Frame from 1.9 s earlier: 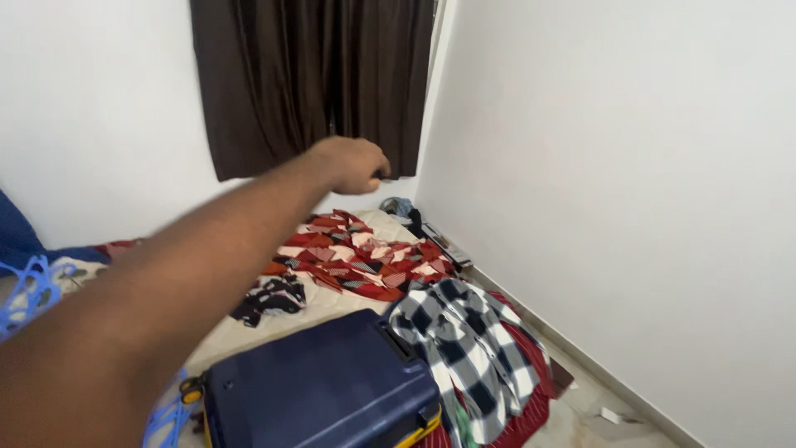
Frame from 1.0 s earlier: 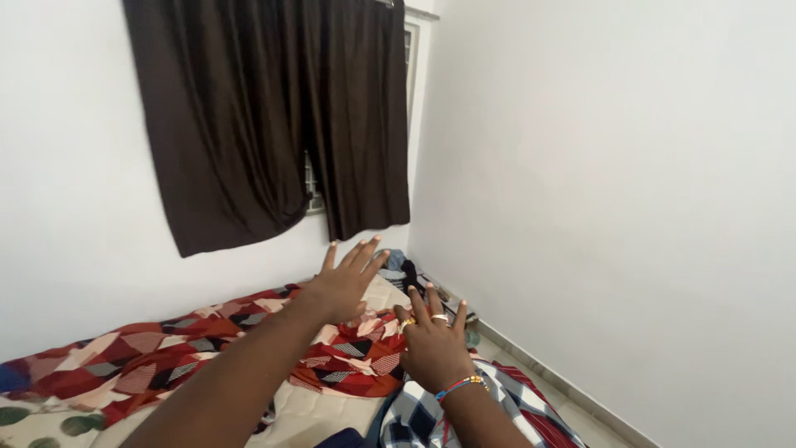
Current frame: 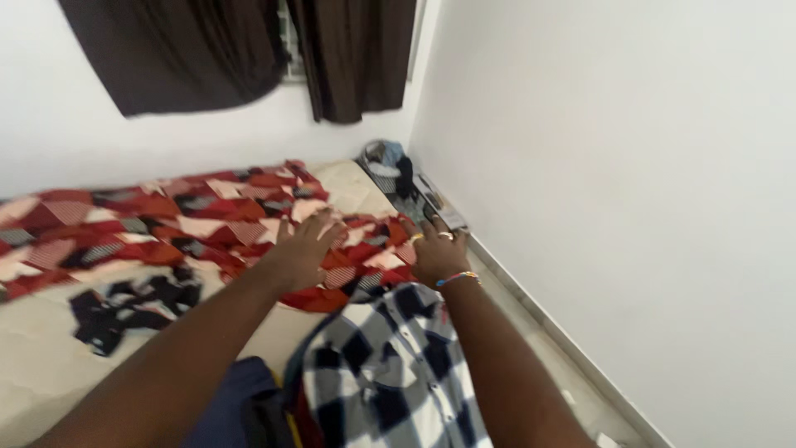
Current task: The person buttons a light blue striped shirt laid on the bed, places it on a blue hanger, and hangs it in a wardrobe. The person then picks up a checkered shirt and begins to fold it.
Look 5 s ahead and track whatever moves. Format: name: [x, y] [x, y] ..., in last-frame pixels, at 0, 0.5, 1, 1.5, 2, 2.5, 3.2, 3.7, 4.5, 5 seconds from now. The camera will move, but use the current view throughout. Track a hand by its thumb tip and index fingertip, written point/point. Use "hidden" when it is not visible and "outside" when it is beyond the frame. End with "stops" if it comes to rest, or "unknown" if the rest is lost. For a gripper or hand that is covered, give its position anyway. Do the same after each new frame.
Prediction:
black and white checkered shirt: [392, 371] [392, 371] [392, 371] [386, 370] [390, 395] [238, 313] outside outside outside outside
left hand: [324, 274]/[341, 220] [343, 332]/[349, 290] [354, 328]/[327, 299] [350, 320]/[355, 331] [364, 381]/[374, 359] [98, 228]/[91, 236] outside outside outside/[19, 432] outside
right hand: [414, 263]/[409, 217] [436, 300]/[423, 268] [420, 306]/[406, 284] [413, 309]/[396, 283] [399, 357]/[398, 353] [238, 229]/[261, 216] outside/[25, 178] [73, 392]/[118, 351] outside outside/[253, 425]

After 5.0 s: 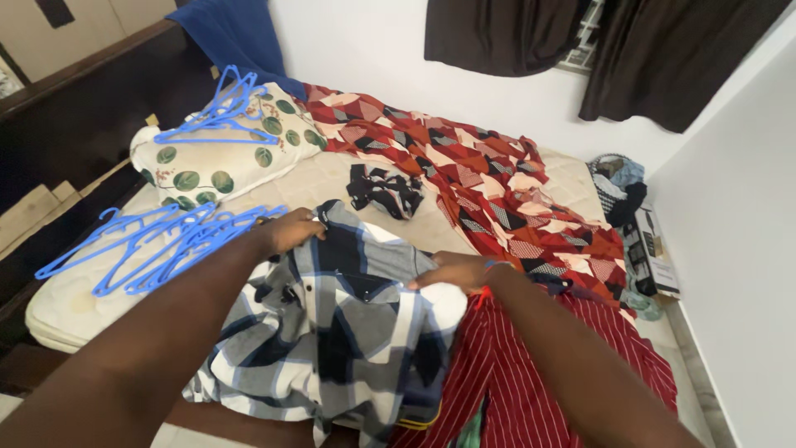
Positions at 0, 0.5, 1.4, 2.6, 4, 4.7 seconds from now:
black and white checkered shirt: [330, 326] [372, 327] [355, 339] [342, 332] [371, 347] [355, 337]
left hand: [325, 231]/[324, 237] [374, 226]/[372, 218] [304, 289]/[300, 248] [261, 254]/[258, 255] [320, 241]/[315, 242] [364, 296]/[364, 264]
right hand: [418, 288]/[431, 279] [494, 369]/[502, 356] [349, 285]/[346, 244] [345, 249]/[345, 224] [428, 274]/[435, 267] [399, 273]/[403, 256]

